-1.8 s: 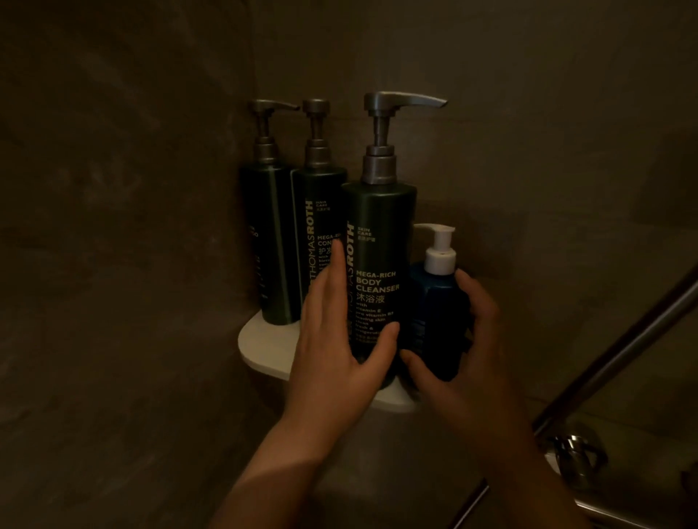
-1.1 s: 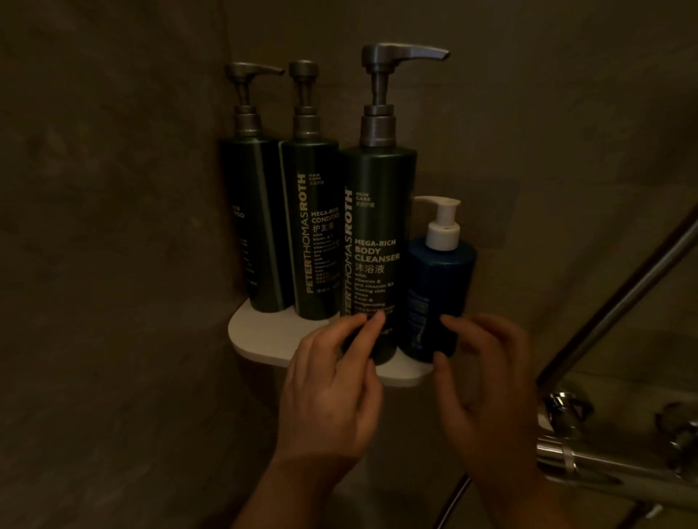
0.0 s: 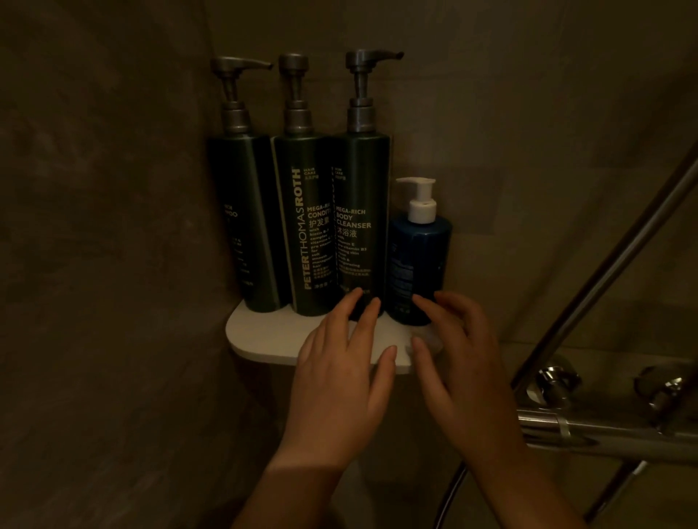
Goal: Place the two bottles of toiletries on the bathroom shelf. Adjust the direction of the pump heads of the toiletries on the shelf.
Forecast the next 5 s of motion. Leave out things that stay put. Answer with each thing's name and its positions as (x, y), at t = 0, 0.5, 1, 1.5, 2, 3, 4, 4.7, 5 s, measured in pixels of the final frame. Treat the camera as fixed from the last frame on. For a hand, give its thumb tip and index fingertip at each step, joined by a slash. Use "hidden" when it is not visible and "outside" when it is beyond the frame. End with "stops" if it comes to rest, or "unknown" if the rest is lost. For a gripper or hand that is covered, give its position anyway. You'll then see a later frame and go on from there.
dark green shampoo pump bottle: (249, 215) (249, 215) (249, 215) (249, 215) (249, 215) (241, 213) (249, 230) stops
left hand: (392, 346)/(377, 298) (374, 392)/(365, 347) (362, 381)/(366, 347) (365, 368)/(369, 353) (290, 281)/(252, 231) (284, 296)/(211, 254) (295, 300)/(221, 256) stops
right hand: (414, 339)/(415, 293) (419, 384)/(408, 358) (425, 386)/(413, 360) (422, 376)/(409, 362) (350, 161)/(345, 144) (213, 60)/(191, 63) (206, 44)/(185, 43) (179, 46)/(229, 57) (233, 38)/(184, 34)

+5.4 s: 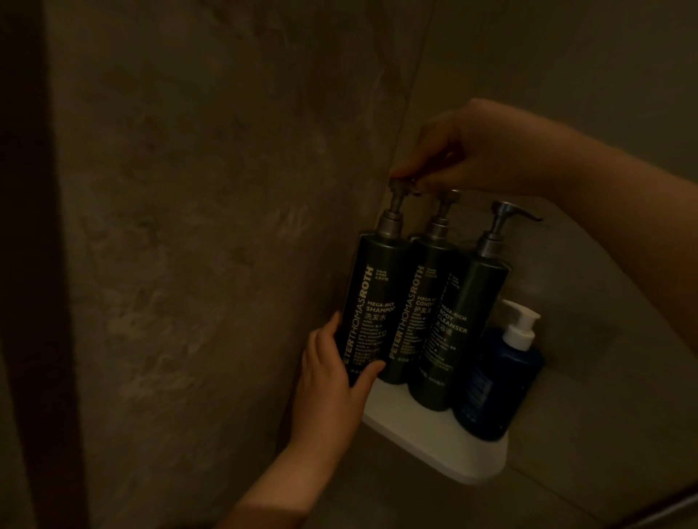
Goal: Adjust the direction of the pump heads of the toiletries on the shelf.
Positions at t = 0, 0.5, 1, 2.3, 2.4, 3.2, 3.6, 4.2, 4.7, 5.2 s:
dark green shampoo pump bottle: (373, 298) (372, 298) (372, 297) (375, 282) stops
dark green conditioner pump bottle: (420, 304) (420, 304) (420, 304) (420, 304) (420, 304) (417, 306) (415, 310) (412, 327) stops
left hand: (384, 360)/(340, 305) (380, 364)/(332, 328) (364, 376)/(343, 319) (390, 361)/(375, 317) (391, 362)/(375, 318) (400, 369)/(381, 318) (403, 374)/(373, 313) (419, 390)/(377, 321) (417, 394)/(373, 326) (418, 395)/(373, 329)
right hand: (414, 190)/(392, 177) (400, 190)/(384, 177) (408, 188)/(390, 171) (405, 172)/(402, 175) (402, 174)/(400, 176) (460, 203)/(432, 193) (449, 199)/(425, 190) (450, 204)/(423, 185) (443, 200)/(433, 192) (436, 195)/(435, 184)

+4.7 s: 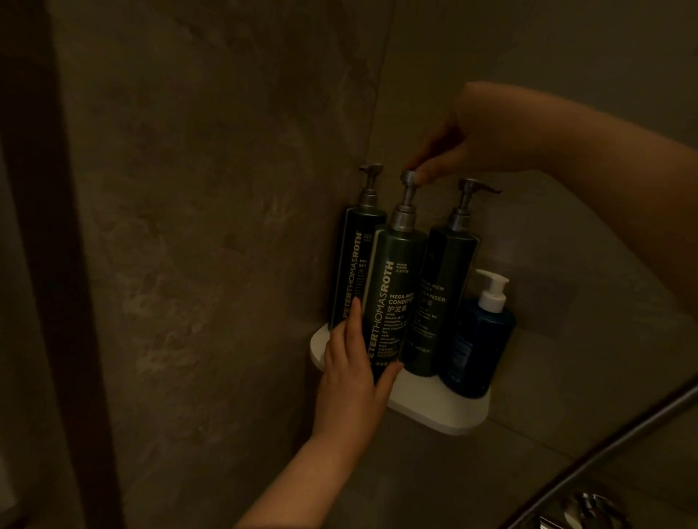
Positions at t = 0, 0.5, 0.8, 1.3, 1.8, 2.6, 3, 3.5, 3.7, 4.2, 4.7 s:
dark green conditioner pump bottle: (393, 297) (392, 298) (391, 300) (392, 299) (391, 299) (390, 300) (390, 298) (393, 294) (395, 291) (397, 279) (397, 276)
left hand: (404, 360)/(358, 300) (406, 361)/(358, 302) (405, 361)/(357, 302) (404, 361)/(359, 298) (406, 361)/(358, 300) (407, 366)/(356, 300) (392, 363)/(356, 305) (389, 369)/(377, 312) (390, 362)/(385, 305) (388, 344)/(393, 291) (388, 342)/(391, 287)
right hand: (409, 181)/(402, 174) (403, 176)/(404, 167) (411, 179)/(395, 171) (425, 164)/(395, 158) (422, 186)/(398, 170) (417, 184)/(405, 170) (417, 183)/(409, 172) (420, 178)/(407, 171) (421, 181)/(407, 176) (421, 177)/(411, 173) (420, 174)/(410, 170)

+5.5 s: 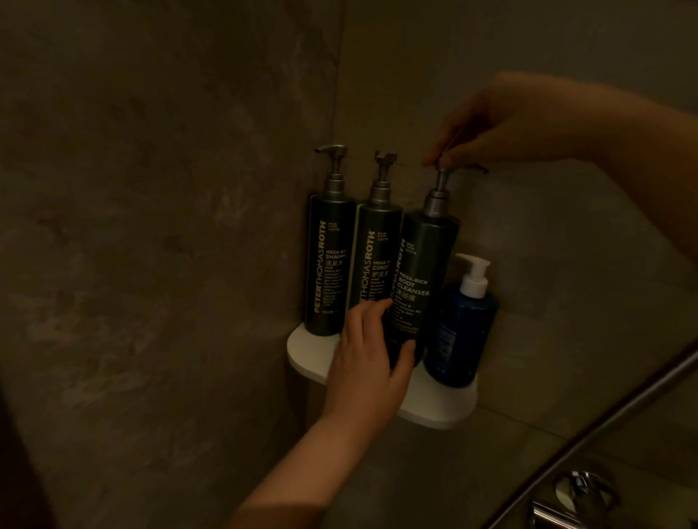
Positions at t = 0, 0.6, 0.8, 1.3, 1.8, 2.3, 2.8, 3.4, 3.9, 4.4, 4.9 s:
dark green body cleanser pump bottle: (421, 286) (407, 299) (406, 299) (404, 299) (394, 295) (396, 294) (395, 295) (393, 295) (409, 299) (422, 292) (423, 285)
left hand: (412, 340)/(390, 295) (419, 354)/(376, 286) (417, 357)/(375, 289) (417, 358)/(374, 292) (408, 351)/(364, 289) (408, 352)/(362, 290) (410, 347)/(358, 291) (408, 347)/(356, 291) (403, 370)/(379, 307) (407, 364)/(388, 301) (408, 349)/(389, 293)
right hand: (438, 165)/(423, 165) (433, 166)/(412, 161) (426, 158)/(411, 158) (416, 154)/(411, 156) (435, 169)/(405, 155) (421, 165)/(404, 152) (415, 167)/(395, 151) (435, 172)/(425, 122) (419, 270)/(427, 226) (431, 273)/(437, 225) (427, 258)/(437, 222)

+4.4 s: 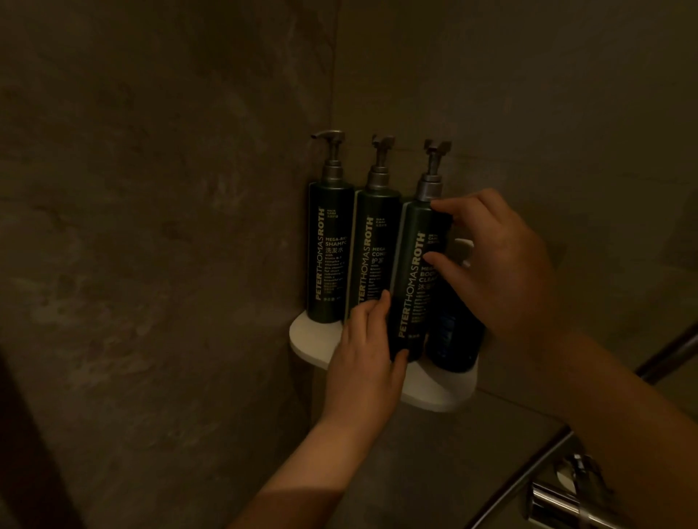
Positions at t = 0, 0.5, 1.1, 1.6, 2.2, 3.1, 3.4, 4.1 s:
small blue bottle with white pump: (457, 324) (457, 324) (457, 324) (465, 316) (463, 319) (460, 342) (458, 342) (455, 338)
left hand: (407, 349)/(386, 287) (407, 335)/(389, 279) (415, 345)/(397, 292) (442, 363)/(417, 298) (450, 366)/(413, 300) (477, 384)/(430, 320) (472, 370)/(432, 307) (477, 380)/(426, 327)
right hand: (429, 257)/(434, 209) (426, 243)/(435, 206) (470, 243)/(464, 235) (481, 253)/(468, 238) (482, 254)/(468, 240) (477, 271)/(467, 262) (476, 269)/(467, 260) (473, 267)/(464, 257)

